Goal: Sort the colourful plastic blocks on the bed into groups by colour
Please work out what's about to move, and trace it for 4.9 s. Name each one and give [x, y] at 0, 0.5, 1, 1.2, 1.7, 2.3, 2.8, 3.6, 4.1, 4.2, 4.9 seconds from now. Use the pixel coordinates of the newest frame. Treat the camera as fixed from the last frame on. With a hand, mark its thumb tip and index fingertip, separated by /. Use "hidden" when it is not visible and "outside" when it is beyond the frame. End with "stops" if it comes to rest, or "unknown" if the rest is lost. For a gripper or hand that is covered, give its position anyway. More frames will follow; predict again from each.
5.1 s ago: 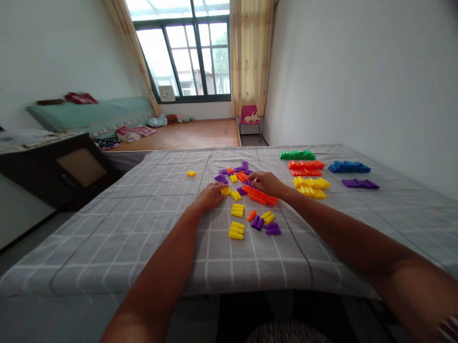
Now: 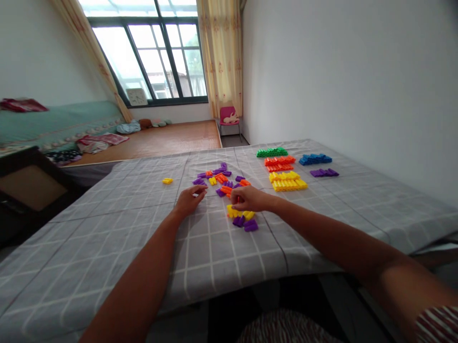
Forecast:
yellow three-prong block: [234, 212] [279, 199] [280, 202] [289, 186] [307, 173] [306, 163] [284, 178] hidden hidden hidden hidden
yellow two-prong block: [167, 181] [167, 181] [167, 181] [167, 181] [167, 181] [167, 181] [167, 181] [167, 181] [166, 185] [167, 185] [210, 193]
left hand: [206, 193]/[208, 189] [208, 193]/[208, 189] [208, 194]/[208, 190] [208, 195]/[208, 190] [208, 194]/[208, 191] [207, 194]/[208, 191] [207, 195]/[208, 191] [178, 187]/[183, 180] [160, 189]/[156, 180] [160, 189]/[156, 180] [200, 195]/[205, 191]
right hand: [234, 209]/[234, 206] [278, 190]/[276, 190] [282, 210]/[275, 200] [291, 191]/[287, 184] [306, 179]/[304, 172] [303, 170]/[300, 163] [285, 183]/[281, 175] [219, 180]/[213, 179] [170, 190]/[164, 186] [169, 189]/[165, 187] [217, 186]/[209, 186]

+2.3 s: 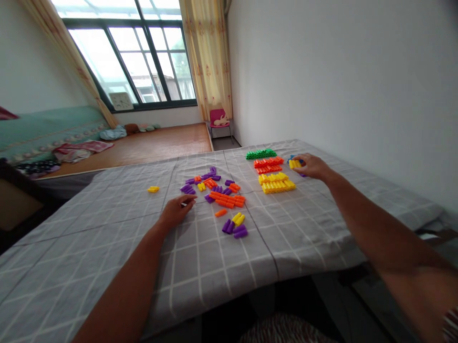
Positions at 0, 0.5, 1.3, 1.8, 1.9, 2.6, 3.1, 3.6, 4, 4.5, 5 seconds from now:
yellow three-prong block: [294, 164] [274, 180] hidden hidden hidden hidden hidden hidden hidden hidden hidden
yellow two-prong block: [153, 190] [153, 190] [153, 190] [153, 194] [154, 194] [199, 200] [200, 202] [196, 193] [240, 183] [269, 173] hidden
yellow two-prong block: [201, 187] [201, 187] [201, 187] [202, 187] [202, 187] [202, 188] [229, 175] [285, 176] hidden hidden hidden
left hand: [196, 202]/[198, 198] [196, 202]/[198, 198] [166, 196]/[170, 188] [146, 199]/[141, 190] [146, 200]/[141, 189] [189, 203]/[195, 198] [203, 208]/[203, 202] [197, 199]/[200, 193] [238, 188]/[241, 181] [266, 176]/[273, 170] [247, 178]/[250, 174]
right hand: [291, 171]/[289, 164] [275, 185]/[271, 177] [209, 185]/[203, 185] [157, 199]/[151, 195] [156, 198]/[152, 196] [208, 192]/[199, 193] [228, 175]/[230, 173] [283, 177]/[285, 176] [281, 169]/[284, 172] [286, 162]/[283, 162] [285, 163]/[281, 163]

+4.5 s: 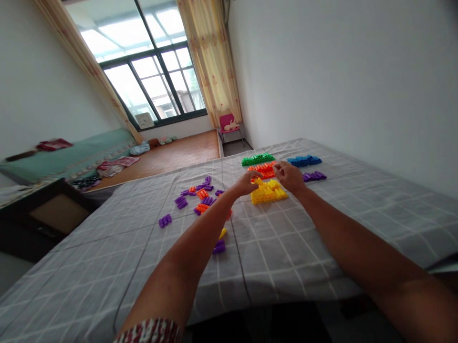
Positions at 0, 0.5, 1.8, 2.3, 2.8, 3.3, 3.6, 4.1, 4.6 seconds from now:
yellow two-prong block: [223, 232] [223, 232] [271, 176] hidden hidden hidden hidden hidden hidden
row of orange blocks: [217, 213] [217, 213] [223, 213] [219, 213] [218, 210] [219, 206] [227, 203] [232, 209] [232, 214]
left hand: [254, 186]/[262, 178] [229, 190]/[234, 186] [214, 212]/[222, 210] [206, 217]/[215, 203] [209, 215]/[215, 209] [209, 211]/[213, 204] [207, 208]/[207, 204] [203, 206]/[205, 198] [216, 219]/[219, 214]
right hand: [275, 169]/[274, 169] [269, 173]/[267, 172] [270, 182]/[265, 173] [261, 176]/[256, 171] [229, 213]/[222, 208] [231, 204]/[226, 199] [228, 208]/[227, 201] [230, 203]/[225, 197] [234, 216]/[228, 208]

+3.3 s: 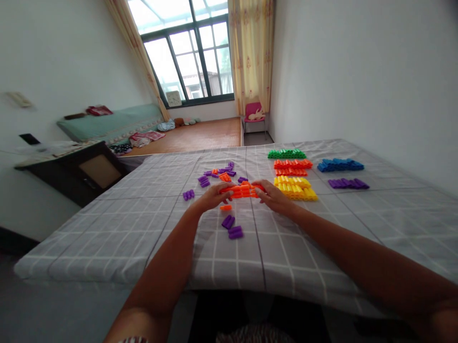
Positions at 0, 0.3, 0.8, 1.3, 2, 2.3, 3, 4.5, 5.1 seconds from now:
row of orange blocks: [242, 191] [249, 190] [254, 197] [253, 202] [250, 206] stops
small orange block: hidden hidden hidden [225, 178] [221, 181] [219, 183] [246, 170] hidden hidden
left hand: [233, 194]/[236, 188] [231, 191]/[230, 187] [227, 187]/[229, 181] [238, 203]/[241, 199] [222, 182]/[232, 178] [219, 184]/[223, 178] [230, 172]/[230, 170] [198, 186]/[205, 184] [199, 186]/[205, 184]
right hand: [256, 192]/[251, 186] [252, 196]/[251, 188] [255, 191]/[250, 184] [256, 204]/[251, 195] [255, 198]/[247, 198] [246, 185]/[240, 183] [248, 175]/[246, 165] unknown

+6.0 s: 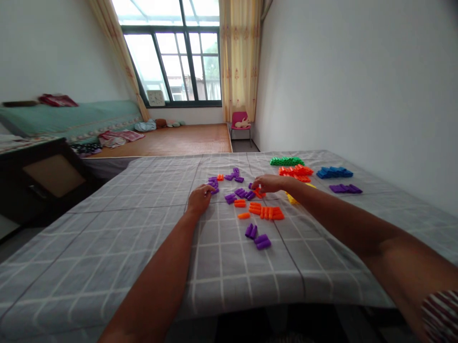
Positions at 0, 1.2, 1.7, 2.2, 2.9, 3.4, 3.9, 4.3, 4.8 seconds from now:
row of orange blocks: [267, 212] [267, 212] [267, 212] [267, 212] [270, 173] [295, 176] hidden hidden hidden
orange two-prong block: [259, 193] [280, 168] hidden hidden hidden hidden hidden hidden hidden
orange three-prong block: [276, 213] [276, 213] [276, 213] [276, 213] [276, 213] [276, 213] [276, 213] [279, 213] [302, 168]
right hand: [261, 193]/[253, 192] [281, 171]/[281, 170] unknown

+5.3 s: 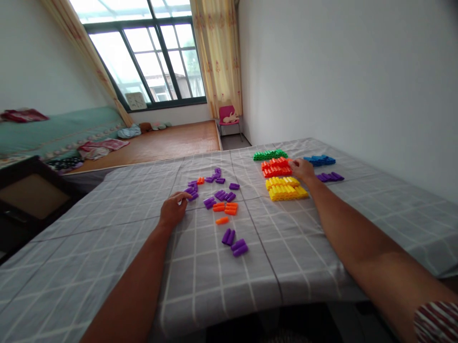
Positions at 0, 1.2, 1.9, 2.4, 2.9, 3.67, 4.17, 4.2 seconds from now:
orange three-prong block: [231, 209] [294, 163] hidden hidden hidden hidden hidden hidden
small orange block: [201, 181] [201, 181] [201, 181] [201, 181] [216, 194] [258, 162] hidden hidden
orange two-prong block: [219, 207] [219, 207] [219, 207] [219, 207] [219, 207] [263, 165] [293, 167] [294, 167]
right hand: [291, 163]/[292, 166] [297, 160]/[300, 161] [285, 160]/[284, 160] [204, 183]/[202, 178] [220, 196]/[206, 195] [260, 171]/[254, 162] [293, 172]/[290, 165] [293, 171]/[290, 163]

